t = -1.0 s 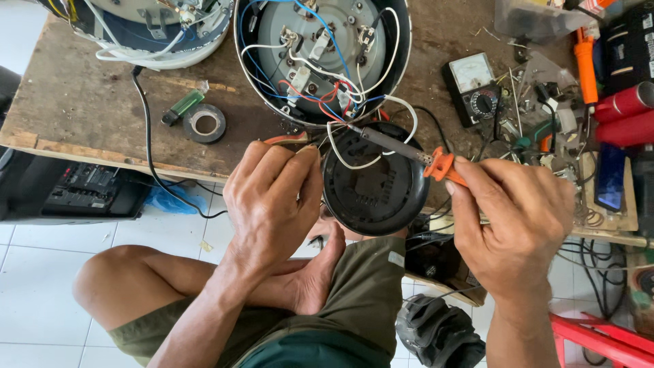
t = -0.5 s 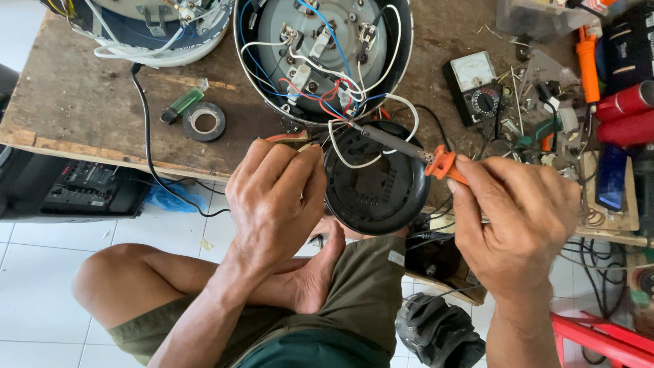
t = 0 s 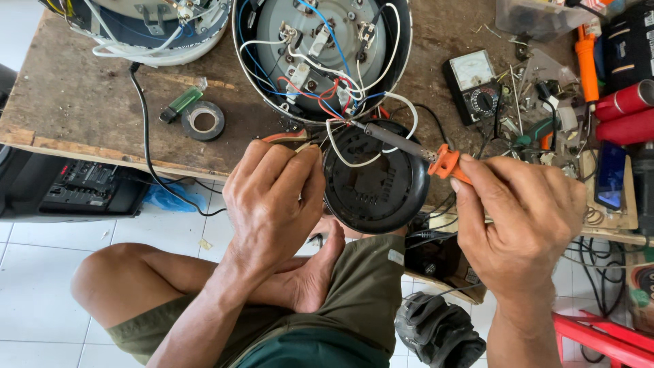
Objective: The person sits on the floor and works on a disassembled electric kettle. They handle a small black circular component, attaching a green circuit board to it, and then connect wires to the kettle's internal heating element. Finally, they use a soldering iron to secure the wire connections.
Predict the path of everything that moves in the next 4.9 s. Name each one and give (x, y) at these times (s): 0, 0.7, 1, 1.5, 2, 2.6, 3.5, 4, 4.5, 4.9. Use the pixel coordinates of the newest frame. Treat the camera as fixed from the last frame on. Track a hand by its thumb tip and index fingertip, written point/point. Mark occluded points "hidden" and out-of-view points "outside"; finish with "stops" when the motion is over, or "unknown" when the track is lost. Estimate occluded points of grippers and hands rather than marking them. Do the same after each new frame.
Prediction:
thin solder wire: (319, 138) (321, 138) (322, 138) (326, 139) (328, 139) (326, 139) (327, 142) (330, 141) stops
left hand: (311, 148)/(313, 165) (317, 146)/(320, 162) (317, 146)/(320, 161) (318, 146)/(323, 161) (319, 143)/(324, 158) (319, 146)/(324, 157) (322, 148)/(325, 159) (322, 148)/(329, 157) (324, 146)/(328, 158) (328, 146)/(330, 156)

